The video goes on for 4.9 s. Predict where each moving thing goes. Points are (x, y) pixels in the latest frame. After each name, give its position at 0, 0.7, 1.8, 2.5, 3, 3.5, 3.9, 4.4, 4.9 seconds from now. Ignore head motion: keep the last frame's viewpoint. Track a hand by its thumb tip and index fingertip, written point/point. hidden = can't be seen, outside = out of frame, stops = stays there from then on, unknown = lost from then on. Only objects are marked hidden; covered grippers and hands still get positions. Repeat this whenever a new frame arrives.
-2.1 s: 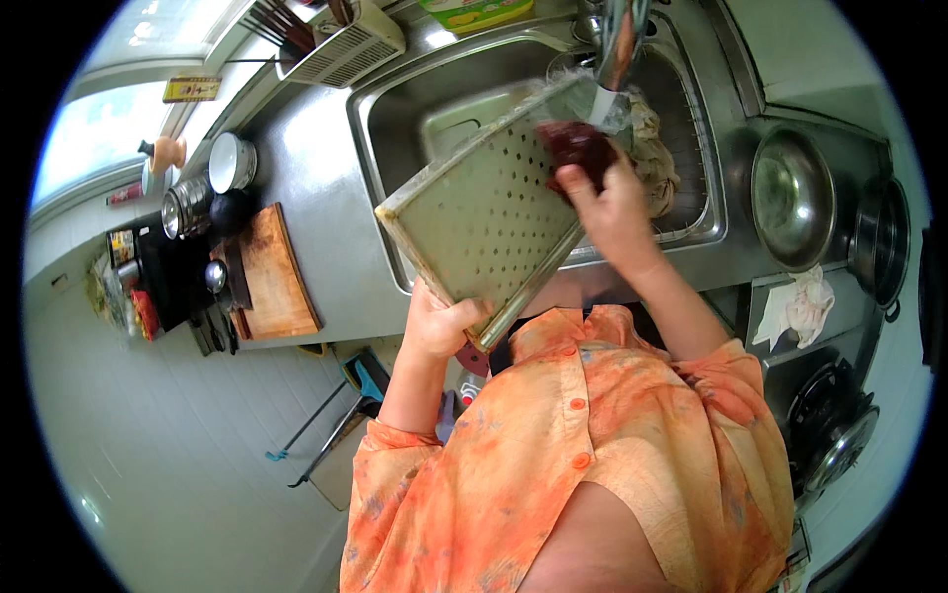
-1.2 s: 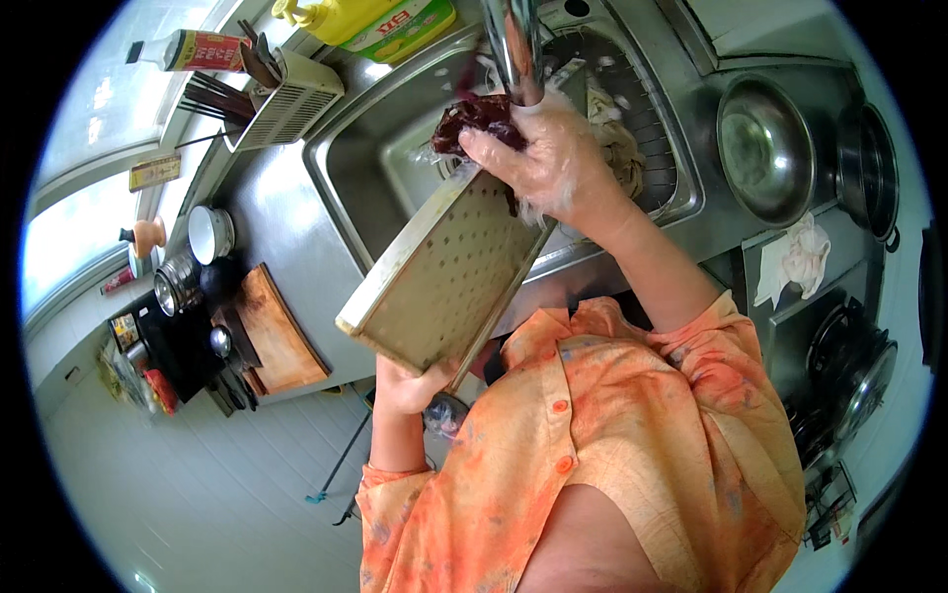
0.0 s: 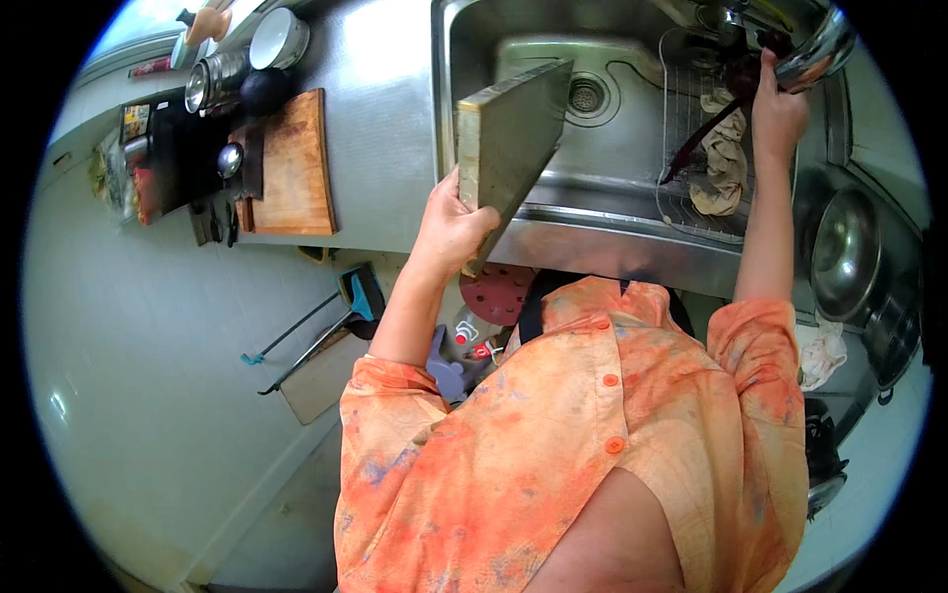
perforated metal tray with yellow mesh side: (511, 148) (551, 182) (520, 170) (562, 140) (549, 130) (508, 133) (528, 103) (548, 139) (546, 152)
dark maroon cloth: (741, 77) (593, 104) (574, 108) (675, 139) (623, 82) (509, 106) (627, 40) (689, 110) (650, 131)
curved chrome faucet spout: (815, 53) (841, 33) stops
left hand: (494, 212)/(494, 170) (512, 241)/(537, 192) (475, 239)/(537, 192) (530, 183)/(582, 153) (511, 168)/(506, 129) (524, 163)/(520, 131) (513, 150)/(512, 113) (530, 208)/(534, 171) (487, 189)/(498, 160)
right hand: (756, 55)/(770, 74) (583, 100)/(577, 99) (564, 97)/(570, 102) (669, 126)/(680, 115) (607, 88)/(632, 82) (497, 121)/(514, 98) (605, 25)/(629, 37) (684, 84)/(690, 92) (635, 126)/(635, 127)

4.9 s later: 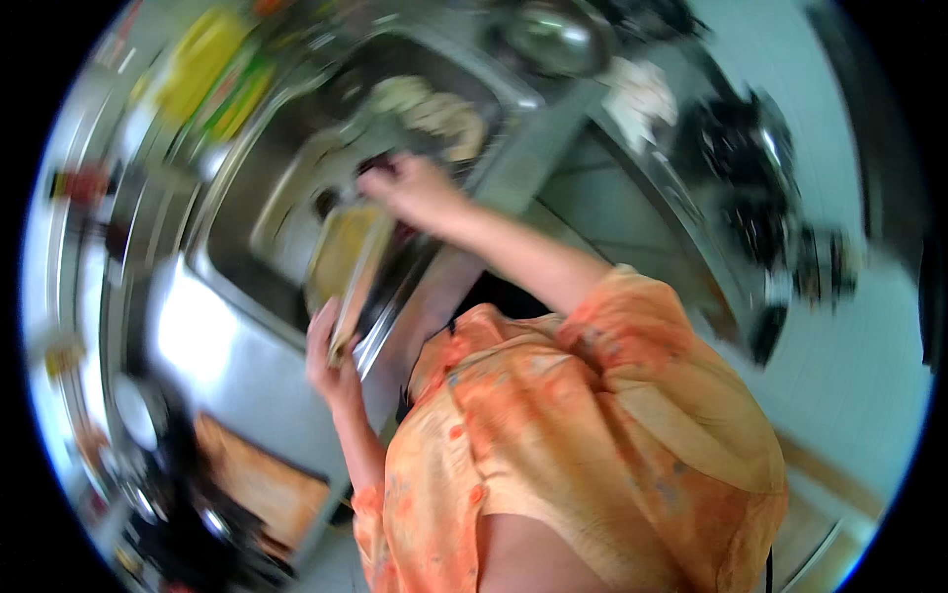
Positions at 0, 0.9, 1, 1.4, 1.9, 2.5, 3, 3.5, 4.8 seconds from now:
perforated metal tray with yellow mesh side: (350, 267) (351, 257) (345, 262) (329, 266) (346, 266) (352, 268) (342, 267) (355, 270) (359, 282)
dark maroon cloth: (379, 169) (400, 188) (392, 190) (397, 225) (429, 231) (371, 208) (348, 311) (334, 336) (286, 249)
left hand: (355, 334)/(335, 310) (324, 318)/(311, 296) (327, 324)/(312, 301) (336, 350)/(272, 316) (348, 320)/(348, 318) (358, 326)/(349, 321) (358, 334)/(356, 326) (390, 340)/(379, 340) (376, 331)/(364, 329)
right hand: (367, 180)/(371, 180) (385, 205)/(398, 203) (379, 209)/(394, 205) (386, 240)/(384, 228) (421, 245)/(421, 230) (367, 139)/(328, 186) (367, 312)/(354, 303) (344, 339)/(341, 328) (291, 259)/(293, 253)

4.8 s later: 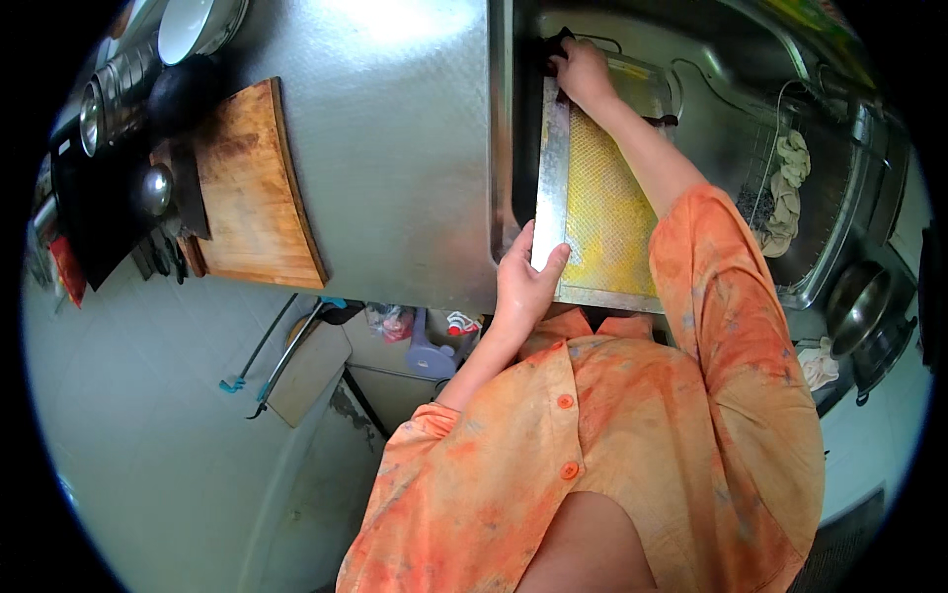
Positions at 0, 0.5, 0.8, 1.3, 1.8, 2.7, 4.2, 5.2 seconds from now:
perforated metal tray with yellow mesh side: (604, 193) (602, 180) (605, 187) (605, 181) (604, 174) (608, 182) (618, 163) (612, 165)
dark maroon cloth: (560, 52) (552, 38) (550, 100) (570, 34) (655, 72) (663, 159) (580, 221) (729, 243)
left hand: (563, 247)/(548, 221) (559, 248)/(546, 225) (561, 251)/(547, 228) (558, 252)/(544, 229) (554, 247)/(543, 225) (550, 234)/(545, 213) (550, 213)/(560, 219) (544, 220)/(548, 218)
right hand: (552, 65)/(558, 63) (559, 37)/(561, 31) (549, 91)/(550, 87) (557, 42)/(562, 31) (665, 86)/(670, 82) (660, 165)/(669, 155) (609, 279)/(600, 266) (758, 234)/(748, 203)

